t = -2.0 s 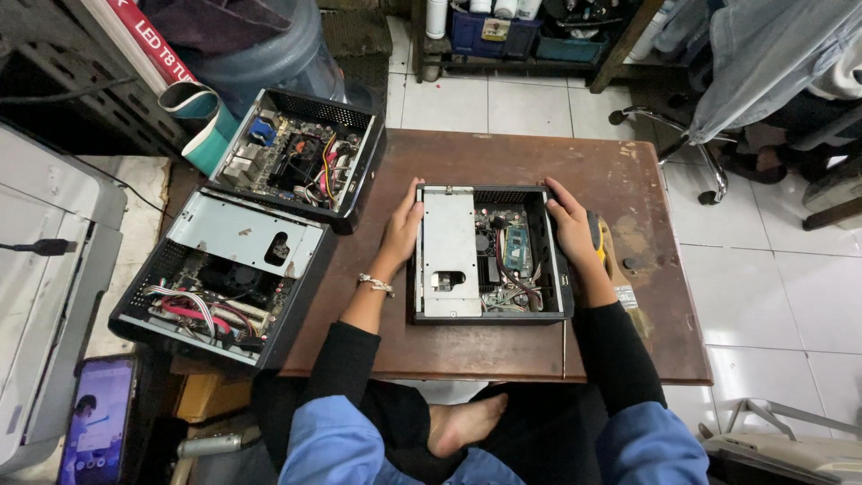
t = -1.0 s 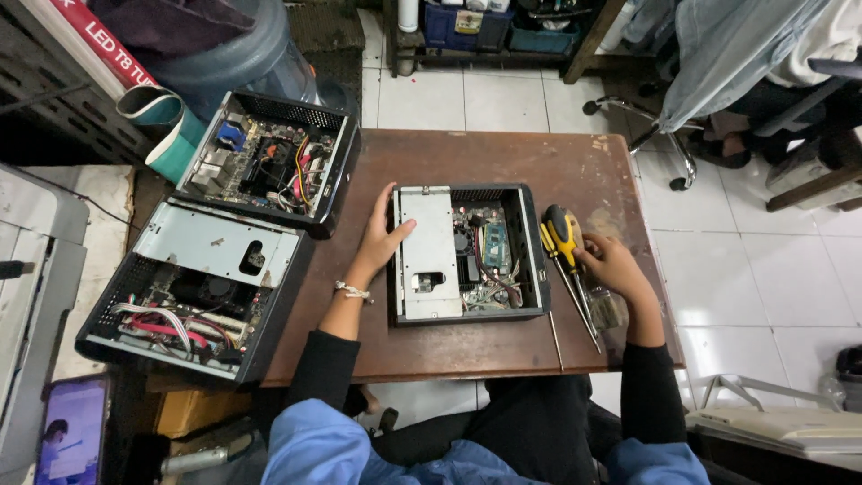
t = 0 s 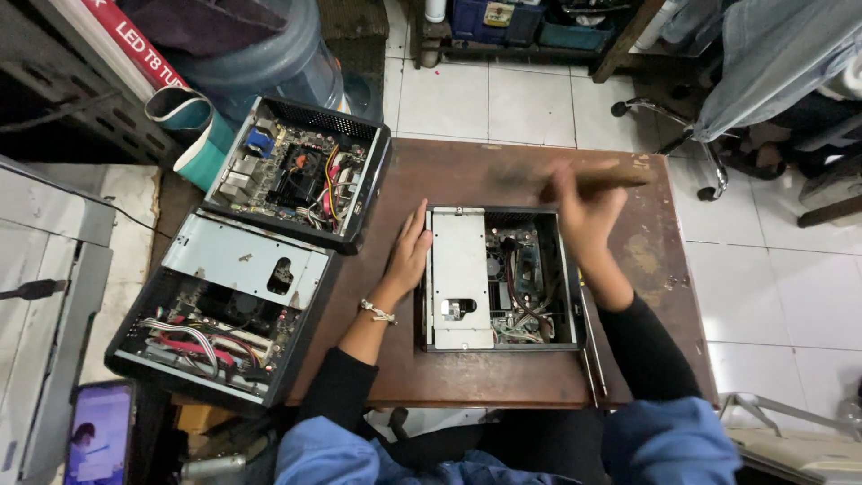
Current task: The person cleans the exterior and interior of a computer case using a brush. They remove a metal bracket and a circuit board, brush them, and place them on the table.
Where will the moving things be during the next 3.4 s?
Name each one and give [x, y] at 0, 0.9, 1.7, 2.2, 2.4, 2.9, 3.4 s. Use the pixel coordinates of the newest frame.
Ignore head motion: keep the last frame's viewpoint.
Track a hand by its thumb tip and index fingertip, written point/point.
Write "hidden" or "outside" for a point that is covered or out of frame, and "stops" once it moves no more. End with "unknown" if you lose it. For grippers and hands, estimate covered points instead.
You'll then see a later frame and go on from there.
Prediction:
wooden-handled paintbrush: [572, 179] [525, 166] [544, 252] [596, 234] [682, 296] [718, 327] [694, 313]
left hand: [429, 231]/[425, 201] [404, 222]/[424, 204] [439, 245]/[424, 203] stops
right hand: [539, 164]/[553, 172] [530, 151]/[529, 162] [530, 253]/[545, 257] [580, 222]/[586, 241] [672, 286]/[684, 283] [687, 331]/[696, 325] [668, 321]/[674, 315]

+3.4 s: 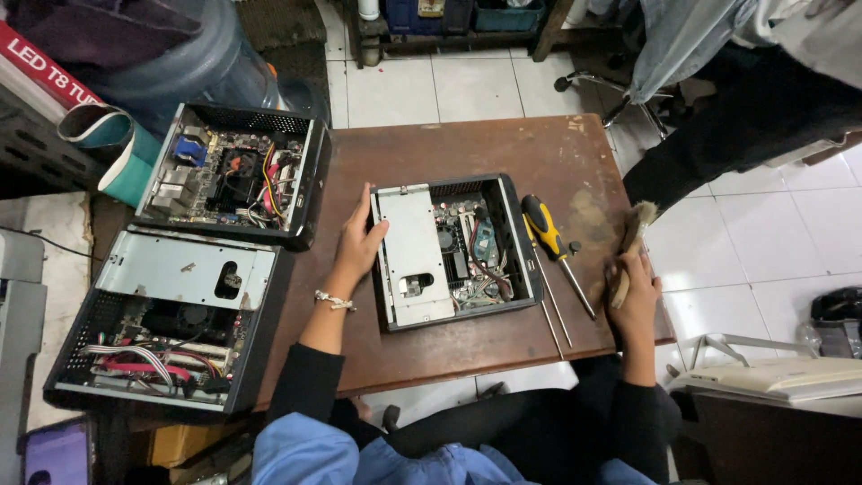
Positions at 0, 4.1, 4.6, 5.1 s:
wooden-handled paintbrush: [630, 252] [644, 231] [650, 204] [559, 213]
right hand: [612, 266]/[617, 260] [641, 227]/[646, 228] [640, 224]/[642, 208] [582, 243]/[558, 222]

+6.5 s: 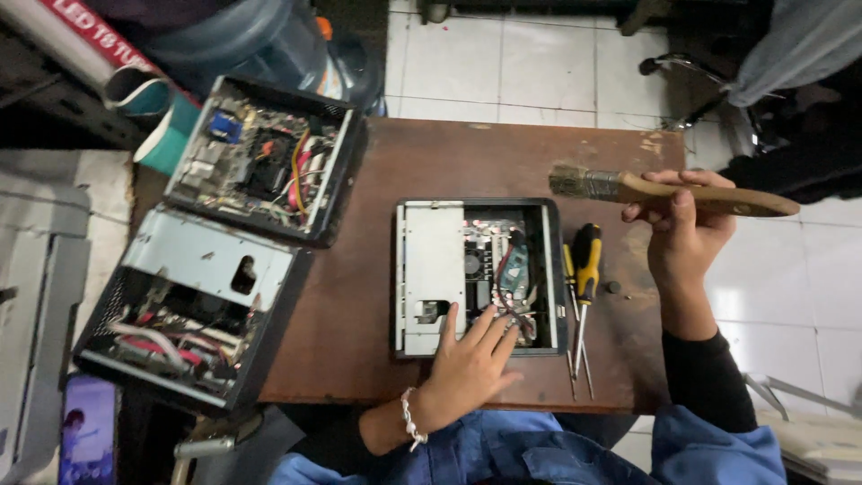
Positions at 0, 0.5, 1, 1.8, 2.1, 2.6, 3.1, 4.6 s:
black mini computer case with silver bracket and green circuit board: [480, 278] [450, 239] [449, 237] [466, 205] [469, 184] [455, 168] [463, 170] [456, 164]
wooden-handled paintbrush: [660, 194] [640, 327] [629, 241] [539, 314] [716, 193] [589, 210] [510, 287] [559, 244]
left hand: [511, 358]/[507, 327] [481, 346]/[484, 305] [514, 324]/[489, 320] [449, 263]/[422, 270] [426, 218]/[418, 232] [374, 144]/[388, 141] [384, 160]/[400, 153] [382, 157]/[404, 155]
right hand: [676, 193]/[683, 181] [642, 332]/[636, 329] [627, 250]/[625, 253] [543, 343]/[532, 317] [708, 200]/[711, 195] [598, 258]/[609, 222] [493, 347]/[476, 331] [550, 265]/[544, 257]

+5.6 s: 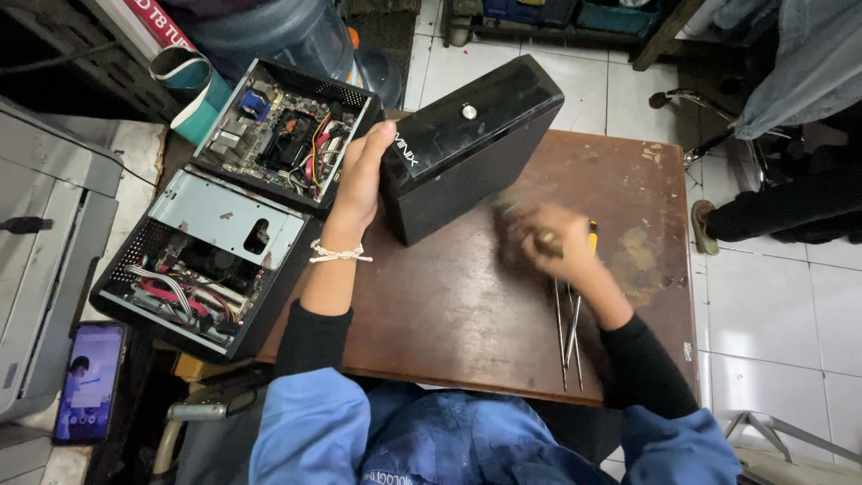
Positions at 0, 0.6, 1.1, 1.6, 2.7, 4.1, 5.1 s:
black mini computer case with silver bracket and green circuit board: [465, 151] [450, 152] [506, 147] [471, 211] [490, 179] [484, 182] [461, 198]
wooden-handled paintbrush: [535, 232] [527, 272] [678, 252] [524, 267] [562, 149] [443, 341] [646, 272]
left hand: [394, 124]/[410, 129] [536, 135]/[532, 44] [518, 190]/[504, 96] [417, 263]/[389, 222] [428, 229]/[385, 157] [453, 239]/[429, 207] [496, 258]/[489, 205]
right hand: [517, 244]/[513, 227] [531, 292]/[524, 290] [670, 267]/[670, 267] [577, 256]/[566, 249] [543, 155]/[535, 164] [456, 365]/[453, 353] [660, 277]/[645, 278]

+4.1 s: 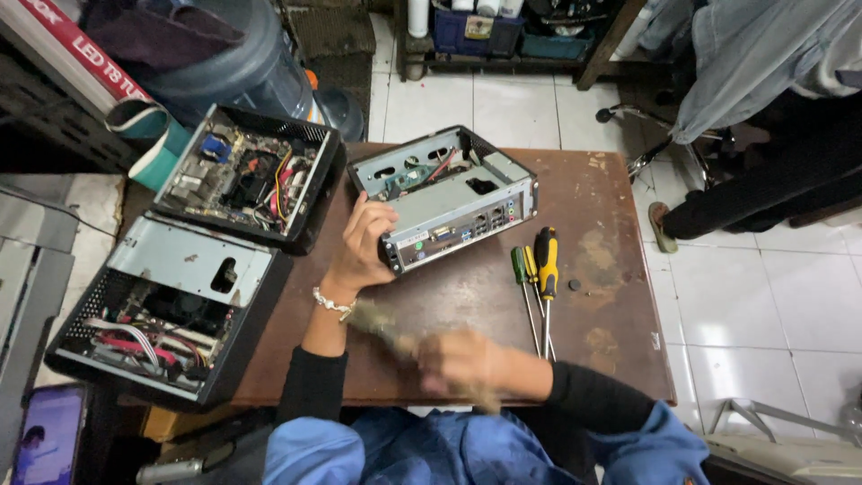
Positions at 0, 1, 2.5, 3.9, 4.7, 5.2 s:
black mini computer case with silver bracket and green circuit board: [444, 199] [437, 224] [425, 249] [427, 265] [395, 268] [395, 268]
wooden-handled paintbrush: [420, 356] [602, 267] [581, 221] [560, 216] stops
green-handled screwdriver: [528, 302] [528, 302] [528, 302] [528, 302] [548, 251] [611, 248]
left hand: [421, 257]/[395, 228] [464, 271]/[451, 221] [388, 342]/[406, 307] [371, 208]/[371, 194] [373, 215]/[369, 198] [369, 218]/[366, 200]
right hand: [436, 379]/[432, 368] [614, 270]/[602, 272] [565, 255]/[571, 234] [544, 261]/[548, 257] [543, 261]/[553, 260] [636, 248]/[622, 241]

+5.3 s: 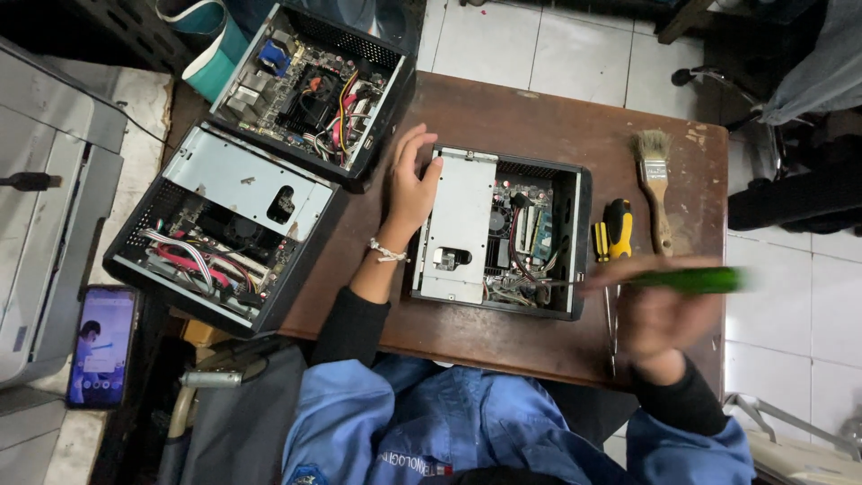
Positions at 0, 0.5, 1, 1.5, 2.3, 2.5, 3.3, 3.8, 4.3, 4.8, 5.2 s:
green-handled screwdriver: [653, 280] [540, 259] [479, 289] [477, 288] [473, 288] [467, 295] [486, 281] [489, 275] [476, 277] [503, 280] [603, 268]
left hand: [440, 161]/[440, 143] [453, 287]/[457, 282] [466, 303]/[466, 304] [462, 305]/[457, 306] [477, 292]/[467, 275] [461, 302]/[464, 296] [479, 300]/[456, 298] [478, 294]/[463, 292] [449, 307]/[452, 290] [454, 300]/[452, 294] [455, 296]/[445, 293]
right hand: [703, 291]/[675, 263] [551, 273]/[553, 249] [461, 312]/[465, 272] [469, 327]/[478, 316] [469, 313]/[451, 257] [481, 302]/[448, 278] [500, 292]/[470, 266] [464, 296]/[459, 246] [495, 280]/[477, 233] [523, 284]/[504, 248] [637, 274]/[654, 230]

